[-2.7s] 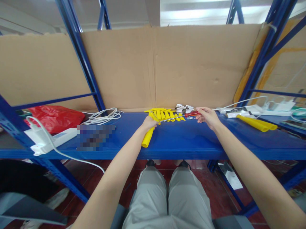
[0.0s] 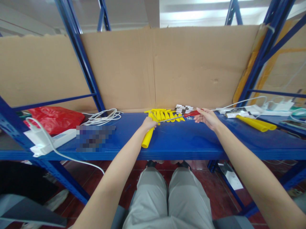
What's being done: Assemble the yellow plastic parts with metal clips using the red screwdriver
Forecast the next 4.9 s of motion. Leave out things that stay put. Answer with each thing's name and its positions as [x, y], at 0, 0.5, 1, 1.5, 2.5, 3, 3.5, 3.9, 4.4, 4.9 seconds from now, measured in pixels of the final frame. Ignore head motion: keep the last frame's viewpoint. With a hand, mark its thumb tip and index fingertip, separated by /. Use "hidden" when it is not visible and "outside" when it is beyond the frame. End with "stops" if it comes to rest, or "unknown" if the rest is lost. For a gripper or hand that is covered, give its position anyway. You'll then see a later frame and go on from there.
red-handled screwdriver: [185, 116] [186, 116] [185, 116] [185, 116] [186, 116] [190, 116] [191, 119] [194, 122] stops
yellow plastic T-shaped scraper: [150, 132] [150, 132] [151, 132] [151, 131] [151, 132] [151, 132] [150, 132] [151, 132] [152, 131] [155, 128]
left hand: [158, 124]/[159, 122] [158, 124]/[159, 123] [158, 124]/[159, 123] [158, 124]/[159, 123] [159, 125]/[159, 123] [159, 124]/[159, 123] [159, 124]/[159, 122] [159, 124]/[159, 123] [161, 124]/[161, 124] [164, 120]/[164, 113]
right hand: [194, 107]/[195, 112] [194, 108]/[195, 112] [193, 109]/[195, 112] [194, 110]/[195, 111] [194, 109]/[195, 112] [202, 109]/[203, 111] [200, 114]/[201, 116] [204, 117]/[204, 123] [206, 119]/[206, 126] [206, 119]/[204, 124]

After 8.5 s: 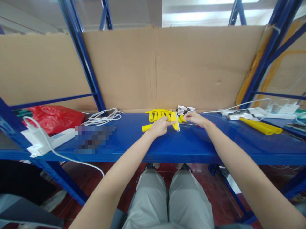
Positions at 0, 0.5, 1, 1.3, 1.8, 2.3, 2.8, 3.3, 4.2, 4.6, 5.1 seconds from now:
left hand: [166, 124]/[175, 122] [164, 124]/[173, 122] [165, 124]/[172, 122] [165, 125]/[172, 122] [166, 126]/[172, 121] [167, 125]/[172, 122] [167, 124]/[175, 123] [166, 120]/[174, 117] [170, 120]/[170, 115] stops
right hand: [184, 119]/[184, 121] [175, 123]/[176, 125] [175, 124]/[175, 127] [174, 124]/[174, 127] [175, 125]/[175, 128] [174, 123]/[174, 122] [176, 120]/[177, 119] [197, 117]/[195, 116] [198, 122]/[196, 122] unknown

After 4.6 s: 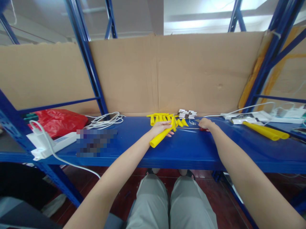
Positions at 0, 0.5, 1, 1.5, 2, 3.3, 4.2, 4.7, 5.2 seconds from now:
left hand: [171, 126]/[172, 121] [172, 125]/[171, 120] [172, 125]/[171, 121] [172, 126]/[173, 120] [173, 126]/[174, 121] [168, 120]/[169, 115] [168, 123]/[166, 119] stops

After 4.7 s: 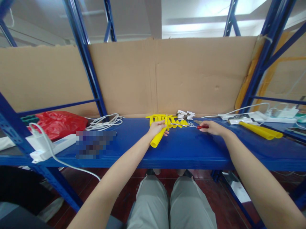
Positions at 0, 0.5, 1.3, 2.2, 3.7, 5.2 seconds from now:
red-handled screwdriver: [196, 127] [195, 126] [194, 126] [194, 126] [192, 126] [189, 121]
right hand: [197, 130]/[200, 129] [196, 129]/[198, 128] [196, 129]/[199, 128] [197, 129]/[197, 129] [197, 133]/[201, 127] [199, 122]/[201, 120]

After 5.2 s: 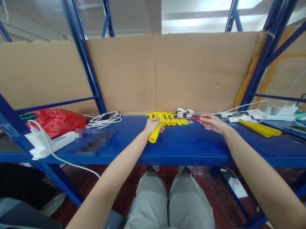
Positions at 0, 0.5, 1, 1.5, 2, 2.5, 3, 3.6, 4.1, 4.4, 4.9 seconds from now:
right hand: [198, 120]/[201, 118] [200, 112]/[202, 117] [206, 107]/[202, 111] [203, 110]/[203, 114] [203, 107]/[201, 117] [200, 112]/[201, 115] [202, 111]/[201, 112] [203, 108]/[201, 115] [203, 109]/[201, 112] stops

